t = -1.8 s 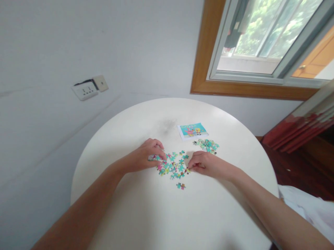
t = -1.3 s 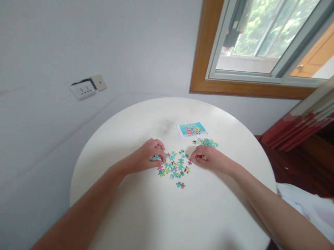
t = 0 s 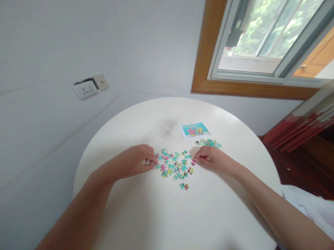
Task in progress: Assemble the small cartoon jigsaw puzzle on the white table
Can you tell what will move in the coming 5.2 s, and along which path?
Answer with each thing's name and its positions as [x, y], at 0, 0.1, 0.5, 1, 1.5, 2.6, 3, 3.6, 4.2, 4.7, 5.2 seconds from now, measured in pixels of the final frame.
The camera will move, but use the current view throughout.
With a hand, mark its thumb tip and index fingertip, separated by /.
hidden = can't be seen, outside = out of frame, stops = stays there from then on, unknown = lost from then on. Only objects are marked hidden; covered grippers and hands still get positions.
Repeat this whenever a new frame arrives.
left hand: [153, 165]/[157, 168] [152, 165]/[155, 168] [149, 161]/[154, 161] [152, 163]/[154, 164] [143, 154]/[148, 154] [149, 155]/[153, 154] [154, 154]/[154, 153] [157, 150]/[161, 148] [170, 174]/[175, 150] [165, 155]/[168, 142] [164, 152]/[170, 145]
right hand: [198, 159]/[194, 162] [198, 159]/[194, 162] [198, 160]/[193, 162] [192, 166]/[189, 164] [195, 156]/[188, 154] [196, 154]/[185, 151] [195, 154]/[185, 151] [190, 168]/[178, 165] [193, 165]/[181, 162] [197, 163]/[189, 168] [201, 161]/[190, 167]

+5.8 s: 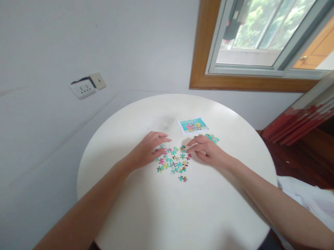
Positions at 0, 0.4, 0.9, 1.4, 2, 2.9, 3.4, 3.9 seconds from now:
pile of multicolored puzzle pieces: [173, 160] [169, 157] [167, 156] [156, 155] [150, 155] [146, 145] [147, 145] [152, 141]
left hand: [165, 149]/[172, 142] [189, 164]/[195, 154] [190, 169]/[196, 158] [176, 161]/[180, 153] [171, 153]/[176, 145] [162, 146]/[165, 138] [162, 147]/[163, 137] [153, 139]/[156, 135]
right hand: [197, 152]/[186, 154] [204, 140]/[194, 140] [209, 136]/[199, 135] stops

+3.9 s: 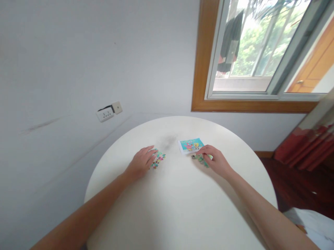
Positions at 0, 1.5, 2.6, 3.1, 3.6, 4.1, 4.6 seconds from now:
pile of multicolored puzzle pieces: [154, 158] [146, 158] [150, 158] stops
pile of mostly teal puzzle pieces: [201, 160] [201, 159] [194, 183] [190, 185] [191, 186] [191, 189] [190, 189]
left hand: [155, 156]/[158, 153] [165, 151]/[165, 145] [175, 170]/[183, 164] [176, 172]/[184, 166] [183, 197]/[195, 190] [179, 198]/[185, 196] [181, 192]/[186, 191]
right hand: [205, 155]/[196, 155] [201, 157]/[196, 153] [204, 167]/[197, 162] [200, 185]/[190, 174] [204, 201]/[194, 185] [196, 184]/[189, 183] [194, 184]/[191, 182]

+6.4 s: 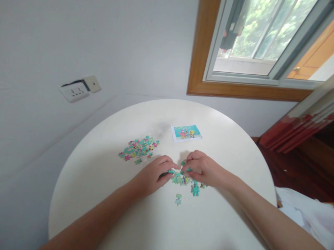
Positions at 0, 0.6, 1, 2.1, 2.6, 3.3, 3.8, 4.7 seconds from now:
teal corner puzzle piece: hidden hidden hidden hidden [176, 176] [173, 156] stops
left hand: [172, 174]/[178, 171] [169, 173]/[172, 170] [169, 180]/[170, 171] [172, 174]/[175, 170] [175, 178]/[179, 176] [161, 155]/[168, 153] [170, 150]/[176, 149] [170, 154]/[173, 151]
right hand: [187, 173]/[182, 171] [181, 178]/[172, 173] [181, 176]/[176, 174] [181, 178]/[179, 172] [184, 161]/[182, 162] [176, 148]/[174, 150] [182, 158]/[177, 160] [187, 161]/[181, 164]

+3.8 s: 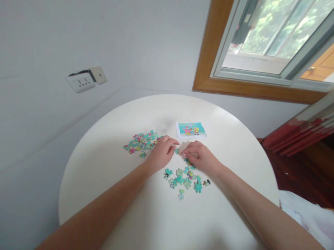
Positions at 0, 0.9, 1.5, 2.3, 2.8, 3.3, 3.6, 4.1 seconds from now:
left hand: [174, 146]/[180, 145] [174, 150]/[176, 146] [171, 144]/[172, 144] [171, 147]/[174, 144] stops
right hand: [186, 155]/[180, 156] [190, 158]/[185, 160] [192, 157]/[186, 158] [190, 176]/[182, 177] [187, 176]/[180, 178] [190, 181]/[187, 180] [196, 182]/[193, 179] [194, 181]/[191, 180]

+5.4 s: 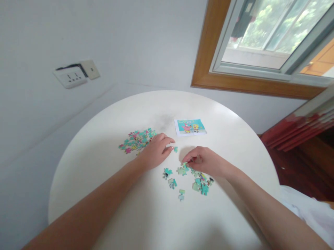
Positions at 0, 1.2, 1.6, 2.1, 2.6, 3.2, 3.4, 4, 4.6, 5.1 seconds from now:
light green puzzle piece: [184, 164] [180, 146] stops
right hand: [190, 165]/[183, 166] [184, 146]/[179, 147] [185, 150]/[181, 148] [187, 147]/[182, 145] [194, 152]/[188, 150] [197, 154]/[189, 151] [199, 156]/[193, 155] [204, 185]/[198, 191] [188, 193]/[180, 189] [190, 169]/[185, 169]

